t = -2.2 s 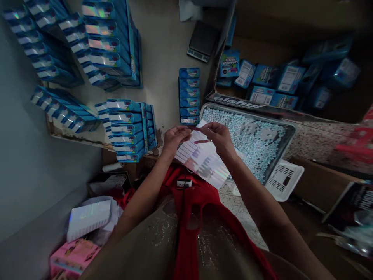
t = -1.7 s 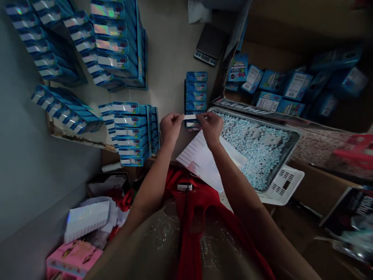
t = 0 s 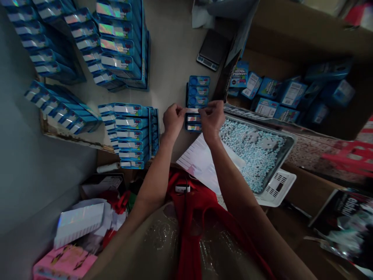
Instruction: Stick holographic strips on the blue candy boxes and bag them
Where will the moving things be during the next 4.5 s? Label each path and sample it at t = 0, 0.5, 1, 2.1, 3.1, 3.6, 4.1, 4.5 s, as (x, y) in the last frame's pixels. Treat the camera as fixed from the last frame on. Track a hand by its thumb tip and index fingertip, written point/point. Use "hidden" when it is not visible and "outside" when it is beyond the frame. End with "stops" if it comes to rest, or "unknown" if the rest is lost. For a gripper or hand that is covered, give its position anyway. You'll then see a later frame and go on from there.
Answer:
holographic sticker sheet: (207, 162) (207, 162) (207, 162) (214, 170) (210, 168) (213, 168) (215, 167) (213, 163)
left hand: (186, 109)/(183, 113) (186, 108)/(182, 112) (184, 111)/(181, 115) (207, 139)/(207, 139) (203, 139)/(205, 139) (205, 139)/(207, 139) (208, 137)/(208, 138) (205, 135)/(206, 134)
right hand: (202, 110)/(207, 104) (201, 109)/(202, 102) (206, 112)/(201, 109) (214, 138)/(212, 137) (215, 150)/(212, 143) (214, 146)/(214, 143) (215, 145)/(210, 136) (225, 144)/(224, 147)

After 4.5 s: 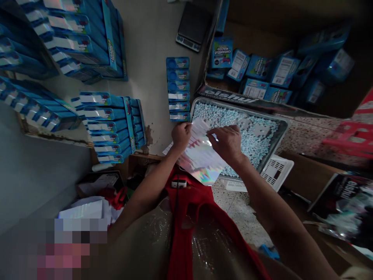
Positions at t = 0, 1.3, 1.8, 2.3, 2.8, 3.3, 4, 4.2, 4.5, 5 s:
holographic sticker sheet: (200, 154) (185, 151) (185, 151) (185, 151) (185, 151) (185, 151) (185, 151) (185, 151) (185, 151) (196, 148)
holographic strip: hidden hidden hidden hidden (179, 99) (169, 79) (170, 78) (170, 78) (175, 73) (175, 73)
right hand: (208, 134)/(209, 136) (180, 86)/(181, 88) (181, 86)/(180, 89) (186, 86)/(190, 79) (185, 70)/(189, 72) (182, 77)/(183, 67) (182, 76)/(179, 66) (181, 77)/(182, 64) (186, 79)/(181, 65) (212, 128)/(212, 127)

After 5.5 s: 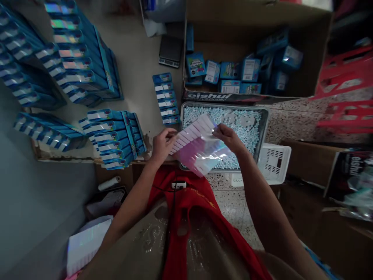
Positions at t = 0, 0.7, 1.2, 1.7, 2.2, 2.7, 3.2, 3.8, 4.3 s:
holographic sticker sheet: (198, 145) (201, 142) (198, 154) (200, 155) (212, 153) (206, 156) (208, 152) (205, 154) (204, 152)
left hand: (176, 137)/(173, 133) (183, 137)/(181, 130) (185, 139)/(184, 136) (196, 142)/(197, 136) (199, 136)/(196, 135) (192, 132)/(187, 130) (192, 133)/(191, 134) (188, 133)/(190, 136) (186, 132)/(185, 134)
right hand: (213, 133)/(216, 135) (221, 144)/(222, 133) (223, 147)/(222, 145) (213, 142)/(209, 142) (225, 138)/(225, 139) (220, 137)/(220, 140) (207, 134)/(205, 128) (190, 140)/(188, 132) (189, 148)/(187, 148)

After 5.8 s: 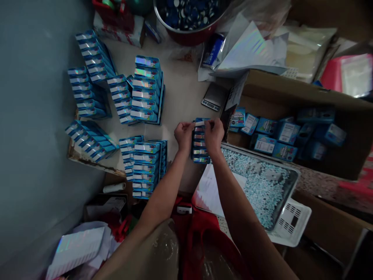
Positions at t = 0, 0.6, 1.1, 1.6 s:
left hand: (194, 123)/(190, 125) (194, 119)/(190, 121) (195, 122)/(192, 125) (200, 144)/(194, 142)
right hand: (207, 122)/(206, 125) (207, 120)/(206, 122) (206, 124)/(213, 117) (211, 123)/(213, 115)

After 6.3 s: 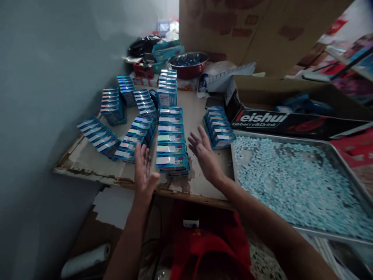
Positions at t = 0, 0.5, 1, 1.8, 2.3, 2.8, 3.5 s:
row of blue candy boxes: (171, 140) (216, 151) (211, 167) (202, 166) stops
left hand: (160, 177)/(144, 147) (229, 180)/(201, 146) (196, 189)/(185, 173) (174, 191)/(143, 175) (144, 157)/(135, 145) (196, 105)/(188, 102) (191, 107)/(185, 106)
right hand: (197, 147)/(198, 128) (233, 161)/(230, 135) (220, 171)/(219, 158) (221, 156)/(219, 155) (226, 143)/(223, 144) (268, 95)/(264, 99) (267, 76)/(263, 85)

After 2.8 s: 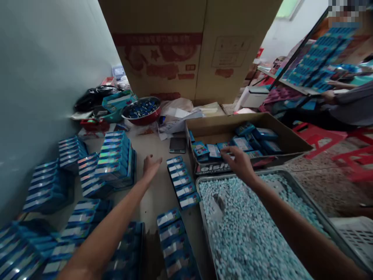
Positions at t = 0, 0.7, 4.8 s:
stack of holographic sticker sheets: (180, 121) (180, 121) (188, 109)
right hand: (222, 151)/(220, 152) (216, 132)/(216, 138) (166, 133)/(167, 134)

